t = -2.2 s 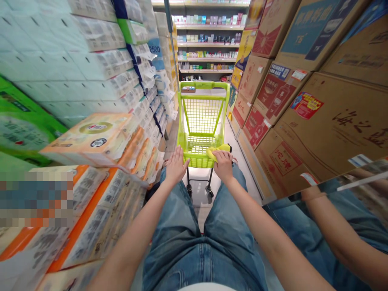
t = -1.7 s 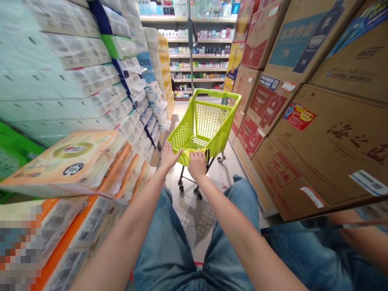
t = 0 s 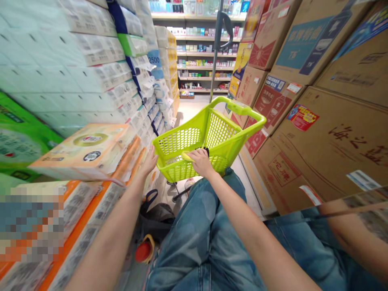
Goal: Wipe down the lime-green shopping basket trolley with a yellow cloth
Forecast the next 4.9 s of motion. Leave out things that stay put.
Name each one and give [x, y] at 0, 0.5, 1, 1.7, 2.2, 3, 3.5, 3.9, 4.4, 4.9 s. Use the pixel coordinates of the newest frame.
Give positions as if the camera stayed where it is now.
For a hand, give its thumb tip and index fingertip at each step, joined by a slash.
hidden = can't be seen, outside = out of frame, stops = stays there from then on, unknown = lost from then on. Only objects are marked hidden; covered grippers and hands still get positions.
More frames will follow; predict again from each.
yellow cloth: [194, 154] [197, 155] [198, 156] [207, 153] [212, 151] [208, 152] [184, 163] [221, 148] [185, 162] [202, 154]
left hand: [158, 155]/[156, 144] [161, 154]/[159, 144] [174, 177]/[174, 162] [177, 180]/[171, 163] [176, 180]/[172, 163] [178, 180]/[172, 163] [176, 180]/[172, 163] [179, 179]/[172, 163] [177, 180]/[172, 164] [179, 176]/[172, 163]
right hand: [193, 160]/[186, 154] [196, 159]/[188, 154] [194, 164]/[187, 156] [205, 163]/[198, 151] [212, 165]/[204, 150] [209, 165]/[200, 151] [182, 175]/[174, 163] [220, 160]/[211, 146] [186, 173]/[177, 162] [200, 167]/[192, 153]

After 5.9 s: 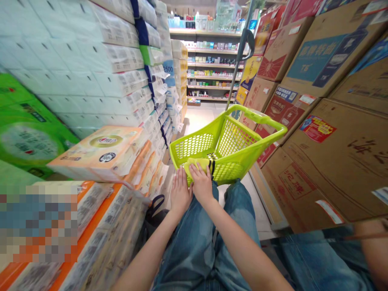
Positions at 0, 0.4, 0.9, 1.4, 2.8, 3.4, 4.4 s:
yellow cloth: [198, 167] [229, 157] [215, 161] [226, 157] [199, 165] [197, 167] [221, 158]
right hand: [197, 178]/[190, 166] [227, 170]/[218, 156] [212, 173]/[205, 160] [226, 169]/[217, 156] [201, 176]/[192, 166] [196, 178]/[189, 166] [222, 171]/[213, 158]

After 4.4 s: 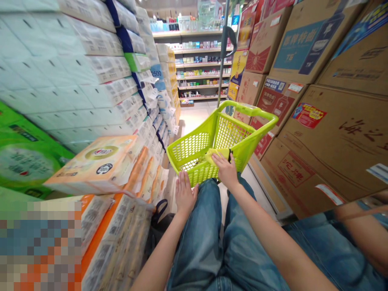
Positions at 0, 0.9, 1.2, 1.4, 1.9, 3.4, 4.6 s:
yellow cloth: [218, 155] [225, 153] [205, 162] [195, 167] [223, 154] [225, 153] [195, 168]
right hand: [220, 168]/[210, 157] [225, 165]/[215, 154] [204, 174]/[196, 163] [196, 179]/[187, 169] [222, 166]/[214, 154] [225, 166]/[215, 153] [195, 179]/[186, 169]

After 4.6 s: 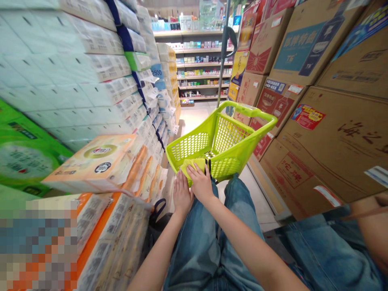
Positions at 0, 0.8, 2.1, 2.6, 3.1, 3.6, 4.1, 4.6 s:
yellow cloth: [193, 167] [194, 166] [226, 152] [195, 166] [215, 157] [221, 155] [193, 166] [222, 154]
right hand: [194, 179]/[185, 169] [194, 178]/[186, 168] [226, 164]/[216, 152] [198, 178]/[188, 168] [214, 169]/[206, 157] [221, 168]/[211, 155] [195, 179]/[186, 169] [221, 166]/[213, 153]

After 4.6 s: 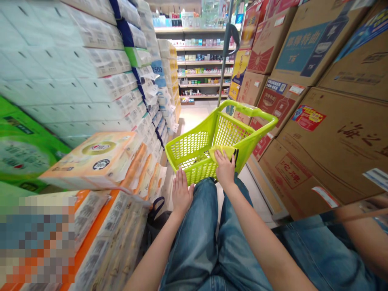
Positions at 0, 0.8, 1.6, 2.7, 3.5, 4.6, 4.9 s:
yellow cloth: [222, 154] [221, 154] [220, 155] [193, 166] [193, 165] [201, 161] [226, 151]
right hand: [221, 166]/[213, 152] [219, 167]/[211, 153] [219, 169]/[211, 154] [192, 178]/[184, 167] [194, 177]/[186, 167] [203, 173]/[193, 163] [225, 163]/[216, 151]

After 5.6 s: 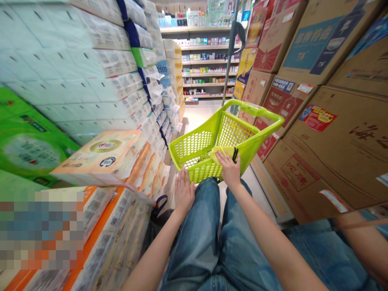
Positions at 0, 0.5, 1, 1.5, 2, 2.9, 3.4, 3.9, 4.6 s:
yellow cloth: [224, 154] [196, 165] [228, 153] [214, 158] [198, 164] [195, 165] [220, 155] [221, 154] [209, 159]
right hand: [224, 167]/[214, 154] [194, 178]/[187, 167] [225, 167]/[218, 152] [216, 170]/[207, 158] [198, 176]/[190, 164] [197, 178]/[188, 167] [218, 169]/[211, 154] [222, 168]/[211, 155] [212, 171]/[201, 160]

